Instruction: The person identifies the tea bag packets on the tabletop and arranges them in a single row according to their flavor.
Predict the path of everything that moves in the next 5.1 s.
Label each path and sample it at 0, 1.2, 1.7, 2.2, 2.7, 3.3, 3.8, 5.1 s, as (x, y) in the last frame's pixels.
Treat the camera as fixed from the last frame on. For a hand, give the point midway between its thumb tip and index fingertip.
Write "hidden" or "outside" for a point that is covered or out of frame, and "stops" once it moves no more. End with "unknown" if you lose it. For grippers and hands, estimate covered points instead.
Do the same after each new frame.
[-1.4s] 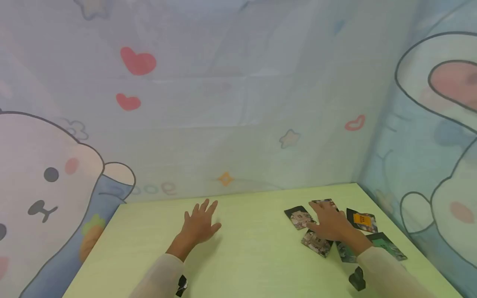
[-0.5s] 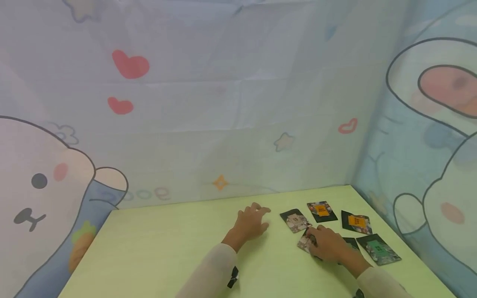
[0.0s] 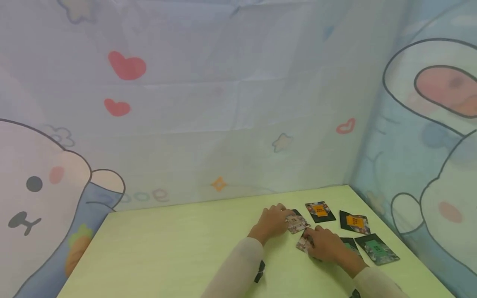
pink floral tea packet: (295, 221) (294, 225) (284, 227) (269, 228) (253, 230) (235, 233) (213, 236) (163, 245)
left hand: (288, 214) (294, 222) (285, 221) (271, 222) (256, 223) (239, 227) (218, 230) (171, 238)

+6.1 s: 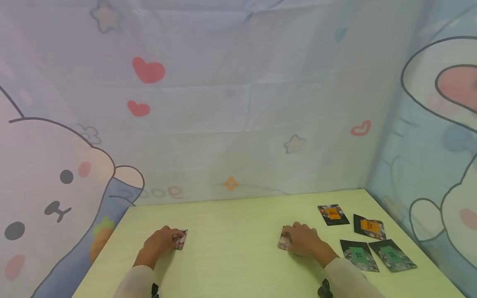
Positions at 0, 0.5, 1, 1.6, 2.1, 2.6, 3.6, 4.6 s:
pink floral tea packet: (291, 238) (271, 238) (247, 239) (220, 240) (208, 241) (200, 241) stops
right hand: (282, 236) (262, 235) (240, 236) (215, 237) (202, 237) (196, 234) (208, 228) (283, 226)

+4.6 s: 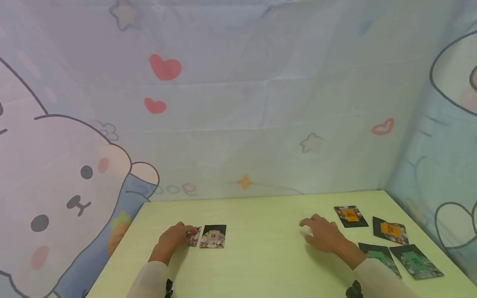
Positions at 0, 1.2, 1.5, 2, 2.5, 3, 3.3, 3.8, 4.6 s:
green tea packet: (379, 260) (380, 259) (380, 260) (379, 259) (371, 257) (357, 253) (349, 251) (337, 249) (309, 243)
right hand: (297, 227) (357, 250) (359, 252) (358, 252) (351, 250) (339, 246) (332, 245) (322, 243) (297, 238)

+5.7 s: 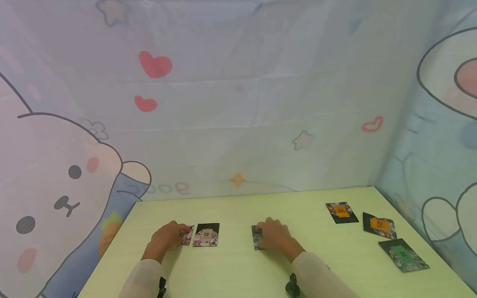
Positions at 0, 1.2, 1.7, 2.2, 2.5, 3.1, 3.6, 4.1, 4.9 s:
green tea packet: (265, 237) (239, 235) (235, 235) stops
right hand: (256, 232) (232, 230) (227, 230) (224, 229) (224, 228) (242, 223) (275, 225) (303, 229) (354, 231)

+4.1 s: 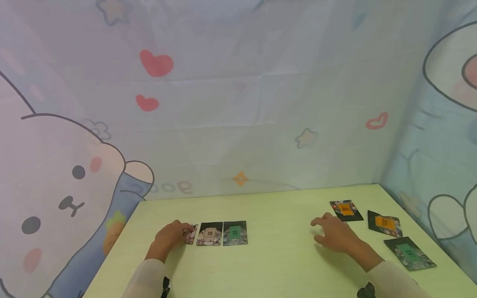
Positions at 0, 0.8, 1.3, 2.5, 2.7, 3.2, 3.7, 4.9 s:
green tea packet: (410, 253) (410, 253) (408, 254) (407, 253) (404, 253) (390, 251) (368, 248) (330, 242)
right hand: (307, 228) (358, 230) (379, 237) (386, 246) (383, 246) (370, 245) (350, 242) (317, 238)

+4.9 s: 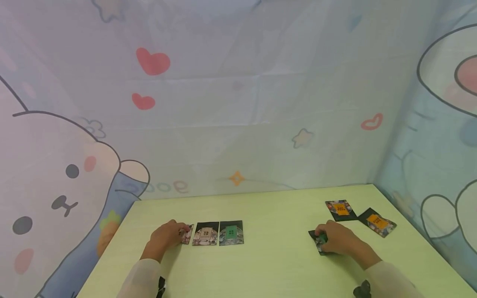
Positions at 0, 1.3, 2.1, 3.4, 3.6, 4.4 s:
green tea packet: (325, 242) (285, 235) (268, 233) (257, 232) stops
right hand: (313, 237) (275, 230) (259, 228) (250, 223) (257, 217) (306, 207)

